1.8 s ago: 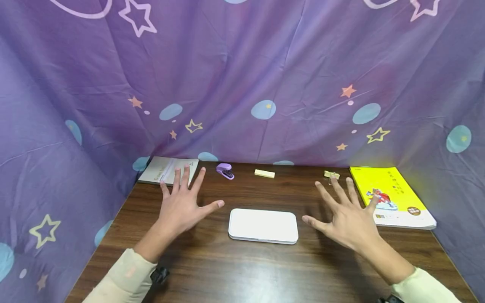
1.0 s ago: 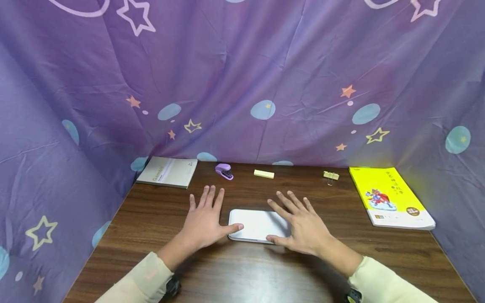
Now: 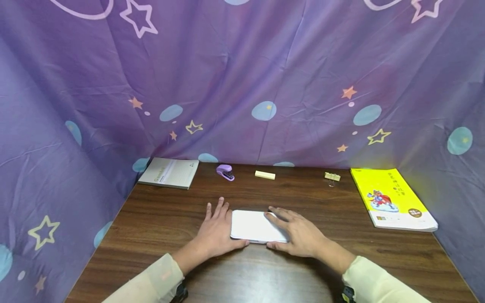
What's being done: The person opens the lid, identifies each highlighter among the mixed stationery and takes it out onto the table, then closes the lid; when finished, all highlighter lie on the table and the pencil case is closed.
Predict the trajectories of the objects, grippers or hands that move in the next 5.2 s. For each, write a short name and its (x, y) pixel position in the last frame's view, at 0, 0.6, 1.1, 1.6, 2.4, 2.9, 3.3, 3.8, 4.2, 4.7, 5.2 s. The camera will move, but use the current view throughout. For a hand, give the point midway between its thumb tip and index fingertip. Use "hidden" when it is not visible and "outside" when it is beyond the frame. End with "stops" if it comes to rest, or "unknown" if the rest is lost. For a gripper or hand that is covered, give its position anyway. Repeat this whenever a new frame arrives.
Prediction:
white pencil case with hinged lid: (263, 227) (264, 226) (264, 227) (264, 226) (264, 227) (264, 222) (264, 217) stops
right hand: (273, 225) (272, 225) (272, 227) (272, 225) (274, 213) (281, 197) (279, 207) (278, 216) unknown

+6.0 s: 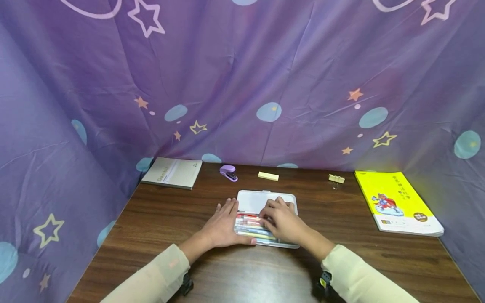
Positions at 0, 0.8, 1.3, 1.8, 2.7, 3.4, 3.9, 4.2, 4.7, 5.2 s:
pastel orange highlighter: (262, 221) (273, 214) (307, 209) (328, 211) stops
pastel blue highlighter: (258, 231) (258, 231) (258, 231) (258, 231) (258, 231) (258, 231) (258, 231) (258, 230) (258, 229) (264, 222)
right hand: (266, 219) (280, 214) (310, 209) (332, 210) (331, 210) (295, 210) (264, 230) (262, 230) (263, 229) (273, 220)

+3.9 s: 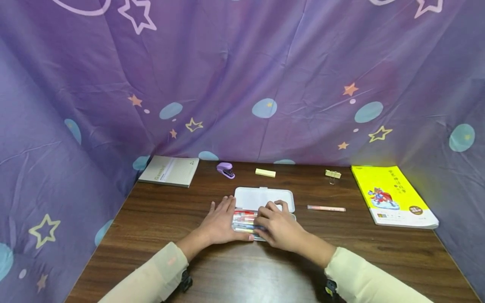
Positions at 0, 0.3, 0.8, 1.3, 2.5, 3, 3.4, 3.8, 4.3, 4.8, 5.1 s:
pastel blue highlighter: (255, 227) (255, 227) (256, 225) (261, 218) (322, 211) stops
right hand: (261, 226) (259, 227) (260, 225) (270, 217) (327, 207) (328, 208) (328, 208) (320, 207) (283, 216) (268, 220) (268, 219)

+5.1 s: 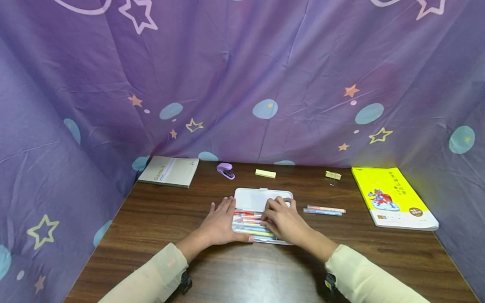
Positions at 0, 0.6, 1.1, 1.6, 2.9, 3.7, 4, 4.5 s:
pastel purple highlighter: (262, 221) (264, 218) (287, 210) (314, 210) (318, 215) stops
right hand: (268, 220) (272, 215) (293, 209) (321, 208) (323, 212) (282, 212) (267, 216) (263, 215)

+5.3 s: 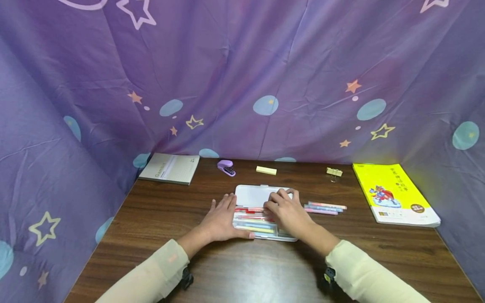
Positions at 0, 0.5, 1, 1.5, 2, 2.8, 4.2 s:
pastel pink highlighter: (264, 210) (293, 207) (317, 211) stops
right hand: (272, 209) (298, 205) (323, 208) (321, 212) (320, 212) (313, 209) (263, 226)

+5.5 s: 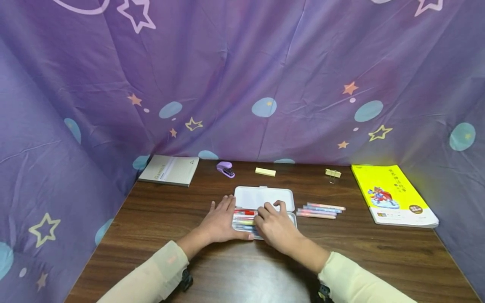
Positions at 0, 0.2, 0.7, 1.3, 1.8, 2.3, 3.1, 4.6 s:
pastel yellow highlighter: (255, 223) (259, 218) (282, 214) (310, 215) (316, 219) (316, 219) hidden (316, 220)
right hand: (265, 222) (270, 218) (292, 214) (320, 215) (324, 218) (324, 218) (301, 216) (263, 226)

